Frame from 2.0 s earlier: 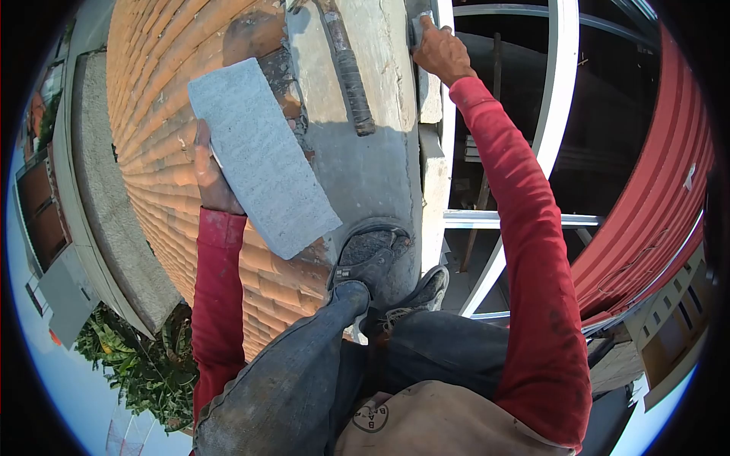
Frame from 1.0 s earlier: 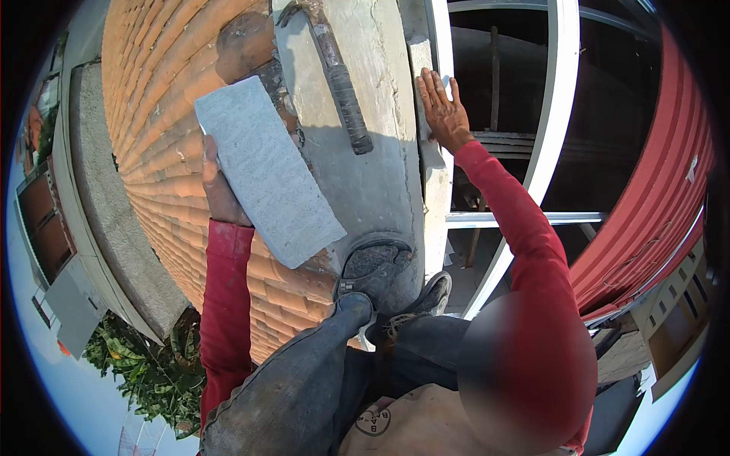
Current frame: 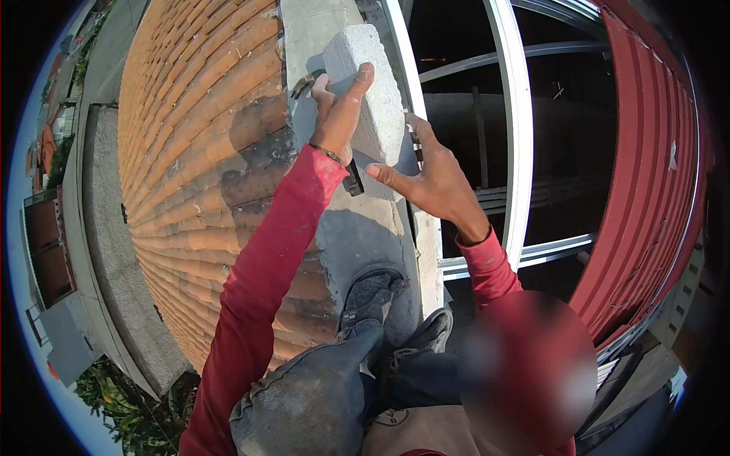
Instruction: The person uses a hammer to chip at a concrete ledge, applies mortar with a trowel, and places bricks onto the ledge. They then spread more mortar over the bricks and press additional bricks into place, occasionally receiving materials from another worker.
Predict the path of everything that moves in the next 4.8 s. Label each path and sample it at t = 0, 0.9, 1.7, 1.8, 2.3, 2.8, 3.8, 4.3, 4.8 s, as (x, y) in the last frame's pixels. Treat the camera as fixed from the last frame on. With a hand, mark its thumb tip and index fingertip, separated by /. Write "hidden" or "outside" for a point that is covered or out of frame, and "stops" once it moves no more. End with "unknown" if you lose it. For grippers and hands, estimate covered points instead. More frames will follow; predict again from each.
light grey rectangular brick: (367, 93) (378, 46) (387, 63) (386, 60) (385, 55) (390, 60) stops
left hand: (366, 69)/(336, 79) (348, 95)/(322, 73) unknown
right hand: (385, 157)/(412, 127) (382, 76)/(400, 60) (400, 89)/(412, 77) (402, 91)/(415, 78) (407, 91)/(404, 77) (510, 325)/(515, 323) (417, 416)/(419, 419) (396, 454)/(388, 451) (405, 452)/(396, 452)

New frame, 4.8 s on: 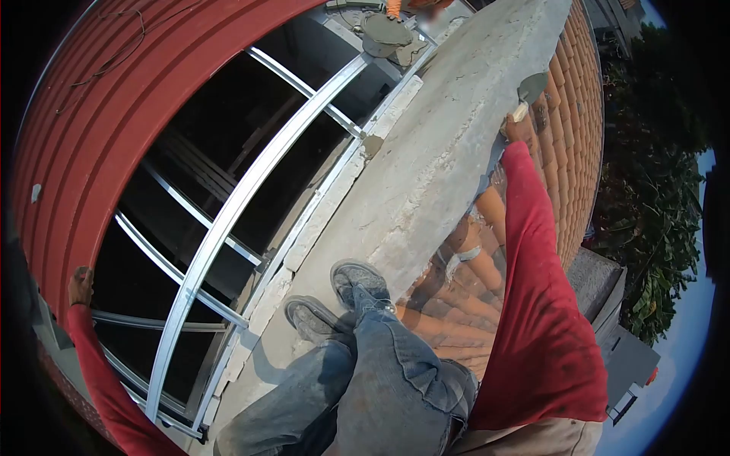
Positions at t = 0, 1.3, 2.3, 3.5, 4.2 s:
trowel with a wooden handle: (528, 96) (223, 125) outside outside outside
round mortar bucket: (387, 35) (387, 35) (361, 67) (190, 446) outside
left hand: (89, 267)/(88, 270) (235, 162)/(241, 181) (361, 453)/(370, 450) outside outside
right hand: (505, 114)/(513, 124) (371, 85)/(375, 86) (357, 50)/(367, 50) outside outside

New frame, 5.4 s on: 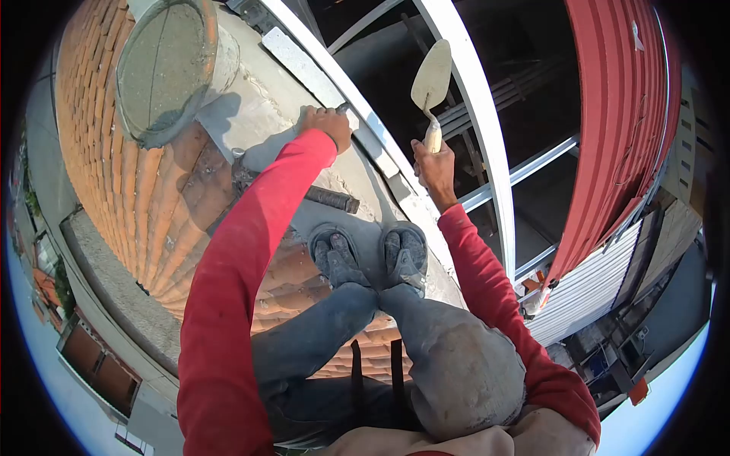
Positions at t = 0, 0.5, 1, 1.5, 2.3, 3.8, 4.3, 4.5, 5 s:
light grey brick with a chipped end: (374, 148) (373, 148) (375, 144) (372, 148) (374, 162) (248, 224) (267, 185) (261, 187) (248, 198)
trowel with a wooden handle: (431, 93) (402, 123) (416, 152) (407, 144) (408, 156) hidden (190, 54) (130, 130) (186, 69)
left hand: (350, 133)/(342, 128) (351, 128)/(342, 107) (351, 126)/(342, 111) (351, 127)/(344, 111) (360, 130)/(340, 109) (212, 226)/(217, 211) (234, 168)/(232, 177) (233, 169)/(220, 179) (262, 168)/(220, 185)
right hand: (412, 147)/(417, 151) (392, 164)/(396, 162) (402, 165)/(400, 167) (392, 162)/(391, 166) (398, 179)/(398, 183) (198, 44)/(183, 14) (199, 51)/(180, 23) (138, 84)/(90, 88) (190, 49)/(201, 35)

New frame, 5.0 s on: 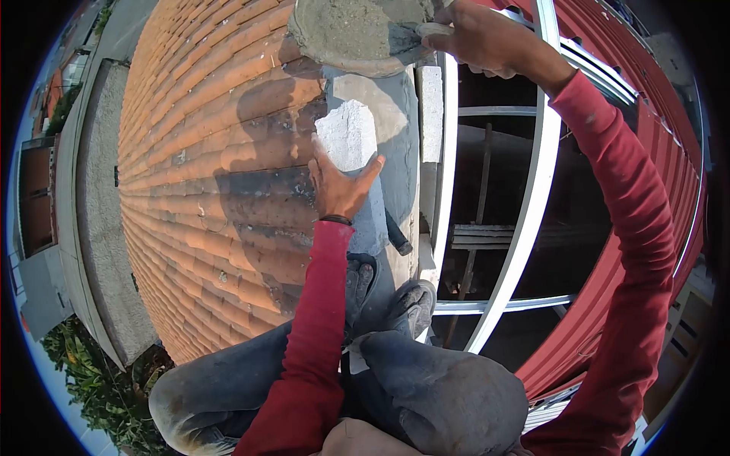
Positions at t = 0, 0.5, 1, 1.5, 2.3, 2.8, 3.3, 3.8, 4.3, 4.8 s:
light grey rectangular brick: (430, 114) (430, 114) (430, 114) (430, 114) (430, 114) (430, 114) (430, 114) (430, 114) (447, 129) (559, 111)
light grey brick with a chipped end: (356, 171) (374, 139) (374, 155) (365, 156) stops
trowel with a wooden handle: (413, 36) (415, 19) (517, 139) (457, 242) (449, 251) (463, 246) (447, 212) (448, 215) (457, 224) (526, 205)
left hand: (376, 159)/(317, 142) (404, 158)/(371, 104) (397, 129)/(368, 102) (460, 123)/(453, 112) (440, 101)/(431, 57) (415, 101)/(416, 78) (436, 99)/(428, 83) (445, 96)/(428, 74) (459, 86)/(447, 61) (554, 37)/outside
right hand: (438, 31)/(444, 30) (441, 31)/(441, 36) (550, 189)/(541, 174) (462, 274)/(469, 262) (443, 290)/(455, 271) (457, 285)/(470, 271) (438, 246)/(451, 230) (437, 252)/(451, 232) (457, 269)/(469, 248) (516, 272)/(523, 251)

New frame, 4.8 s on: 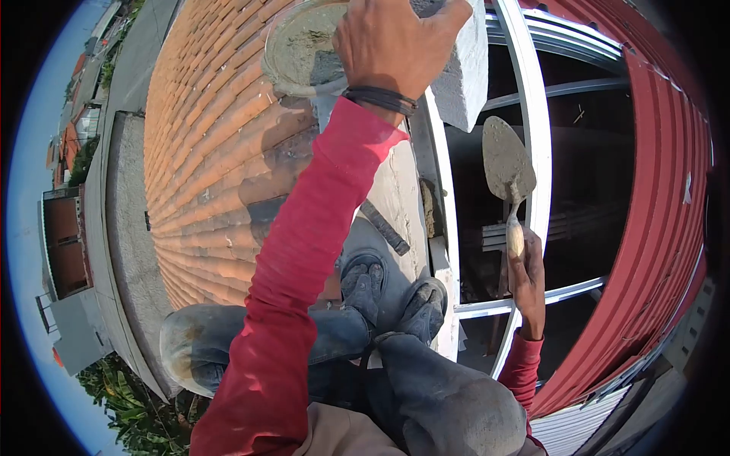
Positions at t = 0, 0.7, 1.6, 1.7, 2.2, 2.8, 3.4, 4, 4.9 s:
light grey rectangular brick: (460, 68) (179, 162) (235, 152) (243, 154) (246, 163) (250, 174) (226, 195) (243, 158) (245, 175)
trowel with a wooden handle: (511, 182) (349, 34) (350, 46) (394, 62) (445, 175) (377, 34) (348, 47) (358, 47) (437, 89)
left hand: (446, 5)/outside (136, 167)/(128, 152) (190, 155)/(178, 141) (198, 155)/(186, 140) (209, 163)/(196, 146) (223, 174)/(212, 160) (196, 203)/(182, 190) (199, 169)/(188, 161) (213, 179)/(202, 168)
right hand: (512, 252)/(519, 231) (376, 39)/(385, 25) (392, 60)/(392, 57) (452, 93)/(443, 79) (460, 210)/(469, 191) (446, 107)/(433, 61) (368, 45)/(374, 37) (355, 46)/(374, 52) (457, 126)/(462, 101)

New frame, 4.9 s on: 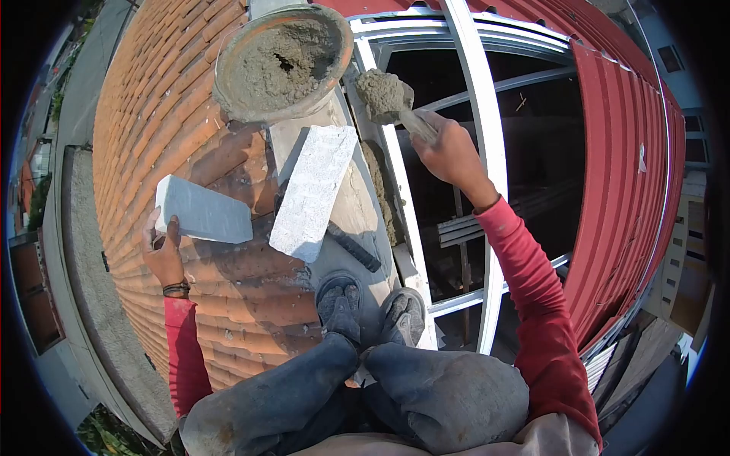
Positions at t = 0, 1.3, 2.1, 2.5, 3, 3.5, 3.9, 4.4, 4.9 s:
light grey rectangular brick: (203, 211) (186, 236) (210, 212) (204, 222) (204, 223) (164, 217) (383, 199) (408, 225) (397, 219)
trowel with a wooden handle: (396, 106) (317, 66) (374, 37) (418, 94) (425, 85) (292, 76) (291, 71) (288, 65) (286, 58)
left hand: (173, 221)/(160, 210) (158, 246)/(145, 240) (172, 219)/(160, 214) (167, 227)/(155, 220) (162, 234)/(150, 227) (75, 243)/(76, 221) (362, 209)/(361, 162) (415, 197)/(397, 186) (397, 197)/(386, 181)
right hand: (418, 142)/(420, 115) (308, 71)/(321, 65) (491, 51)/(468, 46) (462, 100)/(453, 92) (427, 156)/(441, 117) (351, 81)/(357, 66) (381, 244)/(421, 199) (406, 257)/(421, 232) (398, 246)/(410, 226)

